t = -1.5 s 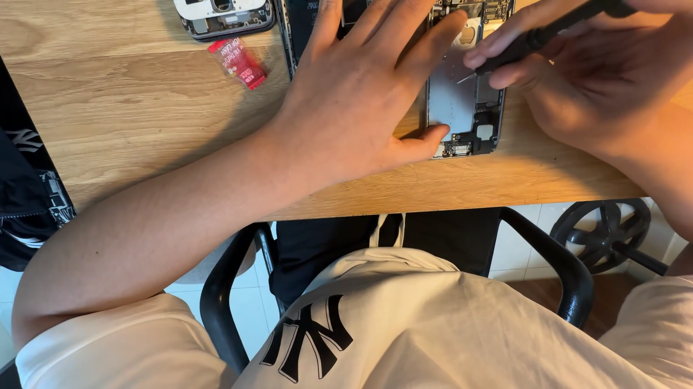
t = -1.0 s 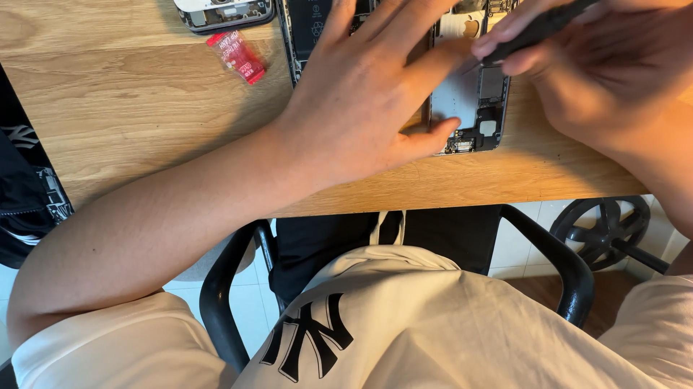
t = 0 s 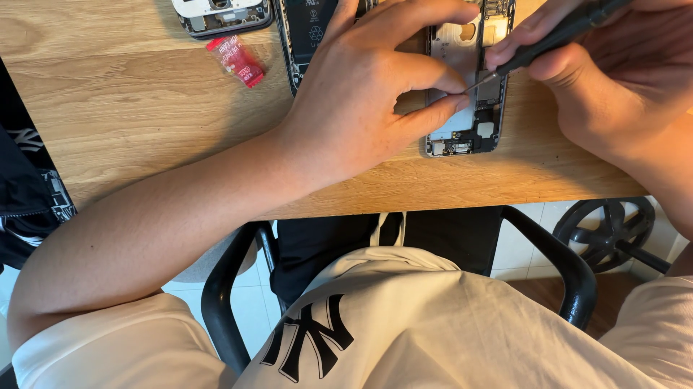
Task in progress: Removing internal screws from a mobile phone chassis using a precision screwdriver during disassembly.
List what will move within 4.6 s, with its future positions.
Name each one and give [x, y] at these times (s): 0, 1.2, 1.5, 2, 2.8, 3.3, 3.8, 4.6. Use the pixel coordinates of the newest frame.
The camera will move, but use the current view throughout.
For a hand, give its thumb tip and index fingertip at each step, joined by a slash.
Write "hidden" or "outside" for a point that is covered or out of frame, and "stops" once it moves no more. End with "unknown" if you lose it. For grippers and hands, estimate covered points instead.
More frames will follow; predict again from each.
black precision screwdriver: [563, 33] [601, 50] [557, 115] [533, 124] [529, 137] [511, 169] [523, 158] [524, 180]
left hand: [467, 96]/[465, 96] [445, 108]/outside [449, 104]/outside [448, 108]/[439, 2] stops
right hand: [534, 52]/[524, 48] [540, 58]/[538, 62] [523, 140]/[553, 96] [522, 143]/[537, 118] [569, 151]/[490, 128] [553, 220]/[499, 184] [573, 213]/[509, 166] [568, 232]/[496, 179]

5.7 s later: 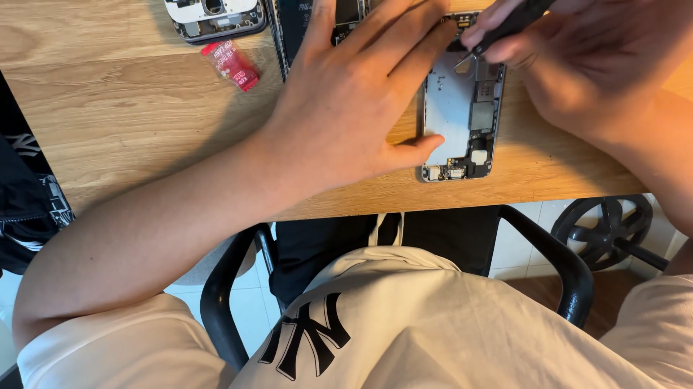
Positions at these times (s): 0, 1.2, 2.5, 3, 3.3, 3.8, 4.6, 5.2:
black precision screwdriver: [522, 17] [555, 47] [557, 46] [560, 46] [559, 49] [569, 45] outside [555, 4]
left hand: [444, 140]/[445, 19] [447, 95]/[441, 94] [453, 99]/[450, 97] [452, 98]/[447, 98] [450, 98]/[445, 99] [450, 114]/[450, 36] [437, 149]/outside [439, 164]/[453, 12]
right hand: [489, 14]/[498, 49] [484, 61]/[502, 85] [506, 75]/[505, 63] [509, 76]/[508, 61] [505, 80]/[504, 63] [519, 74]/[513, 62] outside [493, 10]/[508, 29]

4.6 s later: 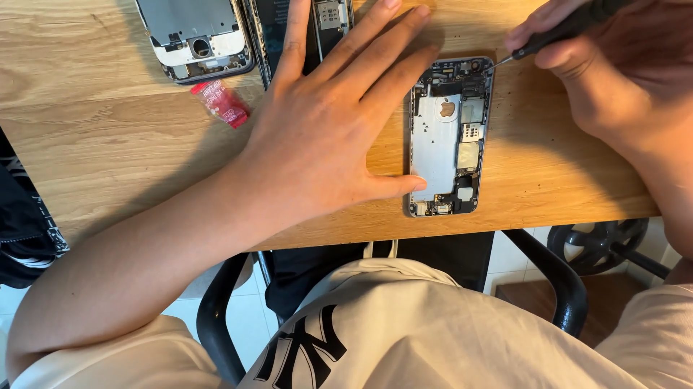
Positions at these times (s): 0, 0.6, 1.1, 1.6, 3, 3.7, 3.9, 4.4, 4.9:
black precision screwdriver: [568, 26] [537, 53] [524, 54] [530, 72] [546, 94] [518, 70] [544, 71] [505, 94] [545, 86]
left hand: [426, 185]/[435, 41] [428, 197]/[438, 56] [426, 195]/[440, 54] [428, 196]/[440, 55] [428, 193]/[444, 85] [427, 196]/[452, 75] [425, 192]/[442, 73] [423, 180]/[433, 70] [439, 138]/[435, 133]
right hand: [532, 31]/[534, 33] [477, 56]/[492, 73] [462, 59]/[482, 71] [523, 89]/[606, 53] [560, 120]/[591, 95] [476, 79]/[542, 86] [490, 85]/[479, 85] [462, 103]/[485, 116] [511, 105]/[507, 92]

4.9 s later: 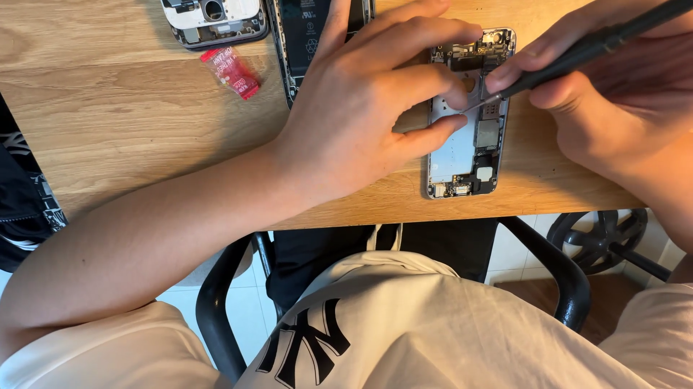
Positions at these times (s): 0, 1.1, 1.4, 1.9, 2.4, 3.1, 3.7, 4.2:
black precision screwdriver: [574, 58] [586, 60] [586, 63] [587, 65] [550, 122] [493, 154] [487, 158] [484, 167]
left hand: [459, 115]/[456, 108] [469, 103]/[464, 105] [469, 105]/[464, 107] [457, 147]/[469, 70] [442, 201]/[474, 42] [432, 193]/[470, 34] stops
right hand: [538, 77]/[532, 67] [540, 73]/[537, 71] [536, 76]/[530, 80] [539, 75]/[534, 86] [524, 157]/[479, 135] [490, 177]/[486, 159] [462, 179]/[522, 164] [528, 189]/[443, 167]

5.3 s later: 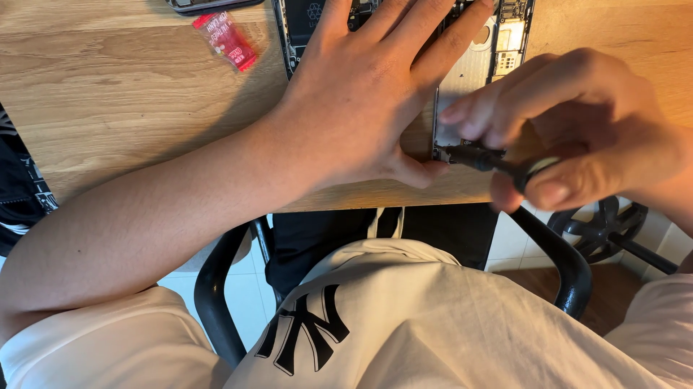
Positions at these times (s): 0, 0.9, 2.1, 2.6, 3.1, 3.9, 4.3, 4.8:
black precision screwdriver: [493, 162] [504, 163] [558, 24] [566, 15] [576, 10] [588, 19] [599, 22] [568, 122]
left hand: [434, 176]/outside [439, 172]/outside [446, 177]/outside [460, 148]/[490, 9] [482, 87]/[484, 82] [479, 85]/[478, 88] [465, 94]/[483, 70] [463, 78]/[455, 65]
right hand: [535, 195]/[508, 142] [547, 192]/[492, 144] [494, 36]/[514, 55] [585, 12]/outside [591, 13]/outside [595, 37]/[566, 16] [588, 49]/[572, 24] [602, 140]/[511, 113]

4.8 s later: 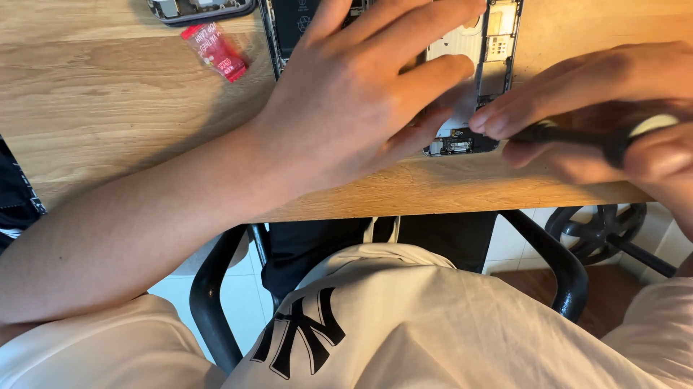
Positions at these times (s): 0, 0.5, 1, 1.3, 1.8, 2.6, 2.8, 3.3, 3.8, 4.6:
black precision screwdriver: [563, 134] [534, 143] [530, 145] [534, 151] [524, 146] [535, 174] [531, 182] [530, 118] [561, 23] [543, 43]
left hand: [457, 86]/[449, 73] [443, 91]/[439, 81] [445, 93]/[441, 79] [438, 92]/[439, 81] [431, 101]/[438, 79] [430, 93]/[437, 78] [431, 95]/[435, 80] [448, 110]/outside [449, 138]/[451, 2] [448, 147]/[447, 32]
right hand: [597, 154]/[506, 123] [574, 169]/[486, 131] [574, 173]/[487, 132] [578, 177]/[500, 135] [576, 178]/[526, 133] [582, 216]/[496, 169] [577, 227]/[493, 176] [555, 142]/[511, 118] [528, 43]/[528, 35] [504, 39]/[519, 47]

